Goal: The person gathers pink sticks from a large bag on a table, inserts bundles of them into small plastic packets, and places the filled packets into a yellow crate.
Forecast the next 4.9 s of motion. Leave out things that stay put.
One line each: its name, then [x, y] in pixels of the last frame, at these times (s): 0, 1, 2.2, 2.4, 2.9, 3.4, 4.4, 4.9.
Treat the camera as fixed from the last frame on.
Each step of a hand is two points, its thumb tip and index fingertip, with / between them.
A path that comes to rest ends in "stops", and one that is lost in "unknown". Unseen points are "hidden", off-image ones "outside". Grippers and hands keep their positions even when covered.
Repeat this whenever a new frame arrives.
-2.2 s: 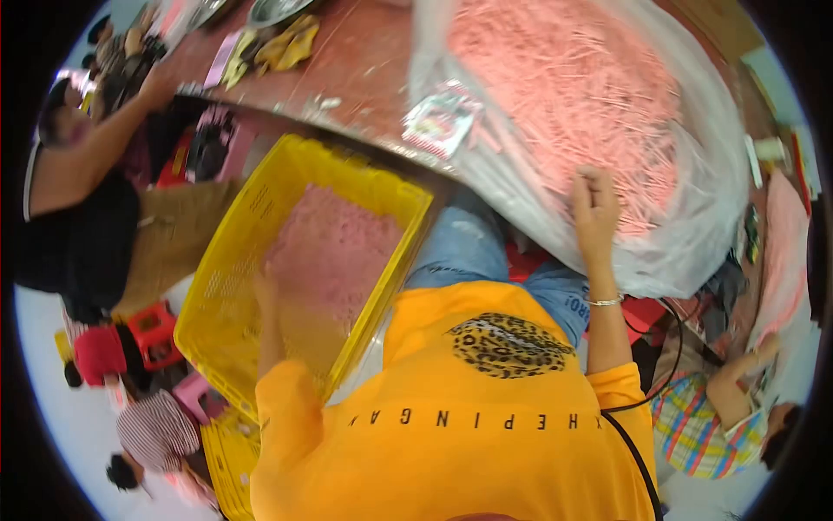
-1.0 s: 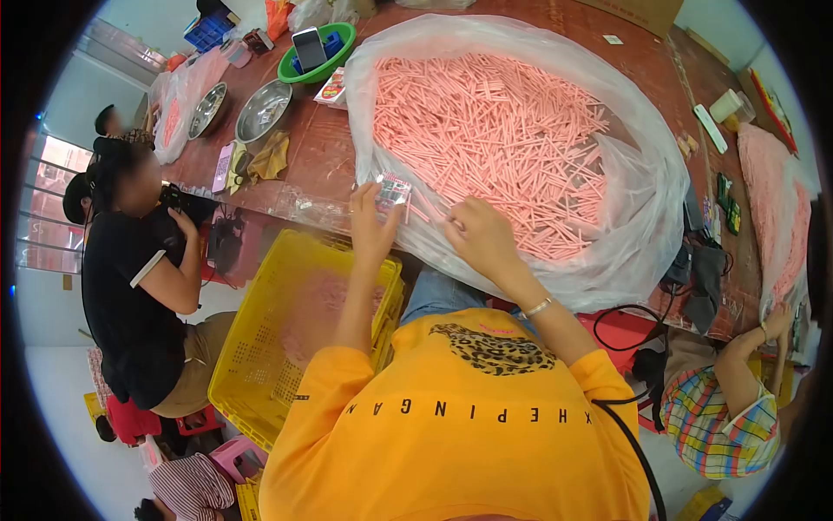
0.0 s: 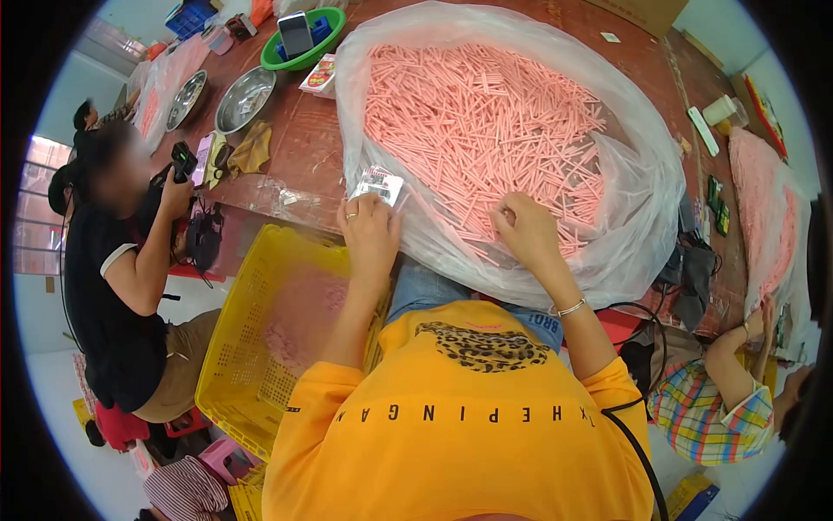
left hand: [397, 216]/[388, 213] [464, 208]/[463, 191] [470, 224]/[474, 213] [480, 274]/[488, 254] [464, 221]/[465, 216] [458, 241]/[454, 238] [501, 214]/[503, 203] [498, 216]/[502, 209]
right hand: [492, 214]/[506, 214] [545, 183]/[558, 171] [599, 245]/[613, 236] [571, 282]/[581, 268] [578, 253]/[590, 244] [580, 258]/[584, 235] [534, 150]/[564, 156] [551, 138]/[548, 146]

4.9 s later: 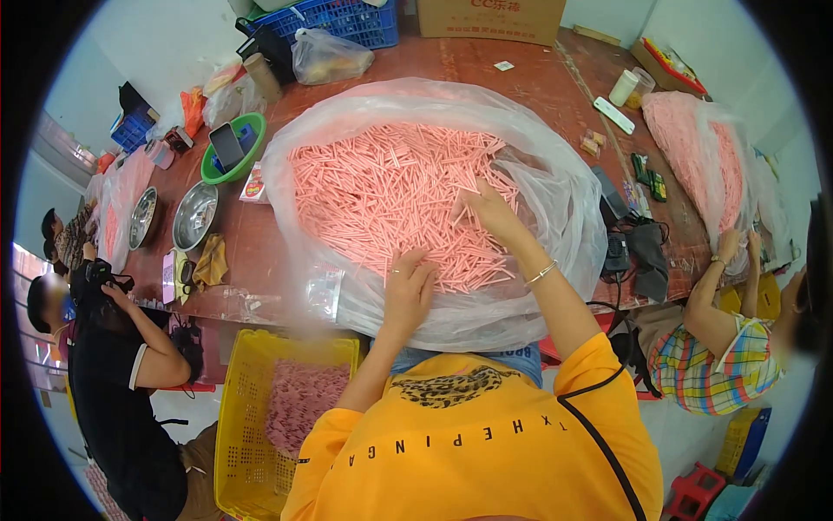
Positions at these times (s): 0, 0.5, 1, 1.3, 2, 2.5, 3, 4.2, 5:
bundle of pink sticks: [466, 190] [466, 212] [459, 226] [455, 235] [464, 233] [464, 245] hidden [480, 262] [485, 260]
left hand: [433, 275]/[433, 268] [418, 252]/[421, 240] [457, 245]/[454, 221] [439, 242]/[433, 217] [438, 239]/[433, 222] [450, 250]/[449, 248] [473, 266]/[476, 231] [410, 288]/[403, 268] [296, 276]/[294, 274]
right hand: [459, 190]/[460, 197] [448, 220]/[451, 225] [439, 243]/[438, 237] [441, 235]/[441, 233] [487, 196]/[463, 218] [487, 207]/[465, 230] [456, 242]/[464, 259] [460, 257]/[454, 256] [462, 255]/[456, 266]

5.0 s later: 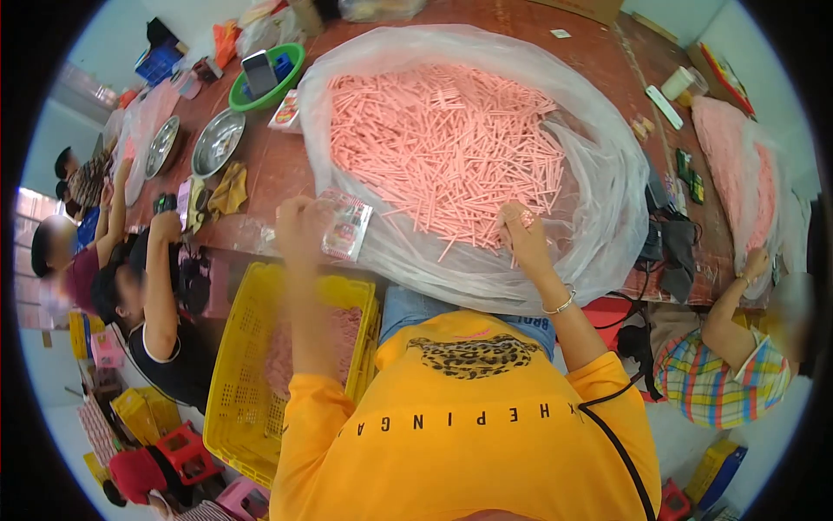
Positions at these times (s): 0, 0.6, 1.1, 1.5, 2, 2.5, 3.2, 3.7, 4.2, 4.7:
small clear printed packet: [320, 214] [485, 228] [489, 222] [501, 236] [495, 233] [497, 207] [441, 189] [285, 199] [291, 197] [291, 197]
bundle of pink sticks: [526, 218] [536, 213] [536, 215] [546, 201] [527, 207] [496, 210] [441, 192] [285, 201] stops
left hand: [321, 207]/[319, 205] [485, 213]/[484, 214] [479, 213]/[480, 218] [492, 222]/[489, 234] [483, 212]/[490, 218] [476, 205]/[480, 188] [413, 192]/[421, 188] [309, 183]/[291, 172] outside [296, 375]/[359, 301]
right hand: [503, 208]/[495, 219] [505, 215]/[512, 219] [520, 209]/[517, 225] [573, 164]/[537, 176] [517, 190]/[483, 186] [508, 210]/[519, 201] [513, 201]/[508, 200] [514, 209]/[509, 216] [515, 210]/[514, 218] [509, 195]/[509, 202]

